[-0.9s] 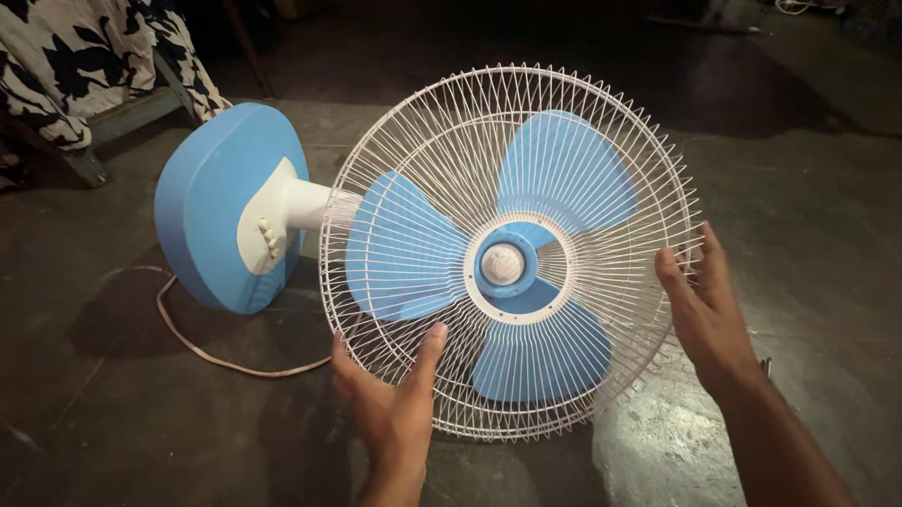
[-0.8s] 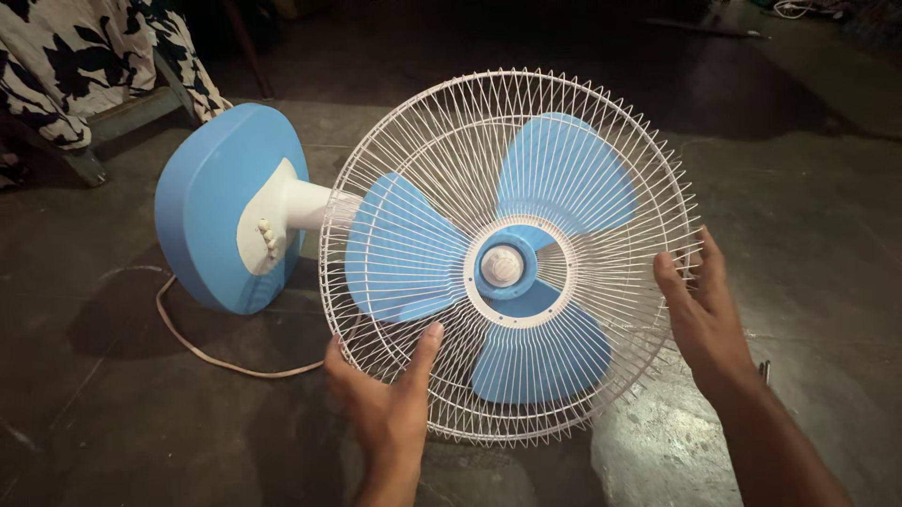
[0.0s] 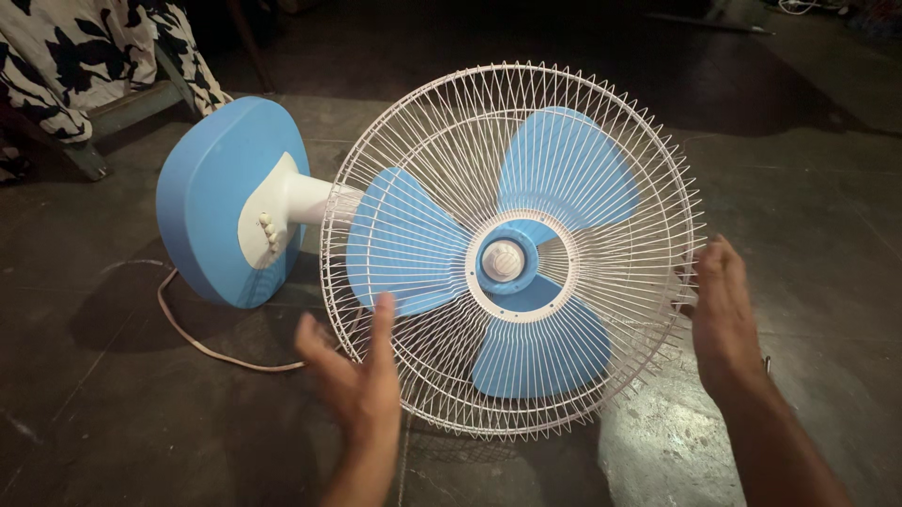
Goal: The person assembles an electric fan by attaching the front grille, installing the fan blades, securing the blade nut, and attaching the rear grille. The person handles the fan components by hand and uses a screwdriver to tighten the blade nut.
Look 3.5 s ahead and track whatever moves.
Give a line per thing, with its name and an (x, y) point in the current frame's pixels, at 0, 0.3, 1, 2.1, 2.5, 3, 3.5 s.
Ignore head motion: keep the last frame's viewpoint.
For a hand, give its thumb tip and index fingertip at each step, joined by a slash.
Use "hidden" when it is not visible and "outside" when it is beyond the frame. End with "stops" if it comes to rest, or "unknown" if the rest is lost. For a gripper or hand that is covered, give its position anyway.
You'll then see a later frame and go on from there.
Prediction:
left hand: (385, 301)/(305, 317) (284, 205)/(219, 200) (256, 251)/(186, 226) (252, 279)/(156, 254) (393, 279)/(306, 230) (411, 274)/(321, 258) (410, 280)/(365, 268)
right hand: (717, 250)/(717, 243) (729, 299)/(698, 311) (614, 341)/(629, 321) (624, 328)/(633, 305) (652, 319)/(659, 297) (652, 277)/(675, 267) (656, 275)/(671, 266)

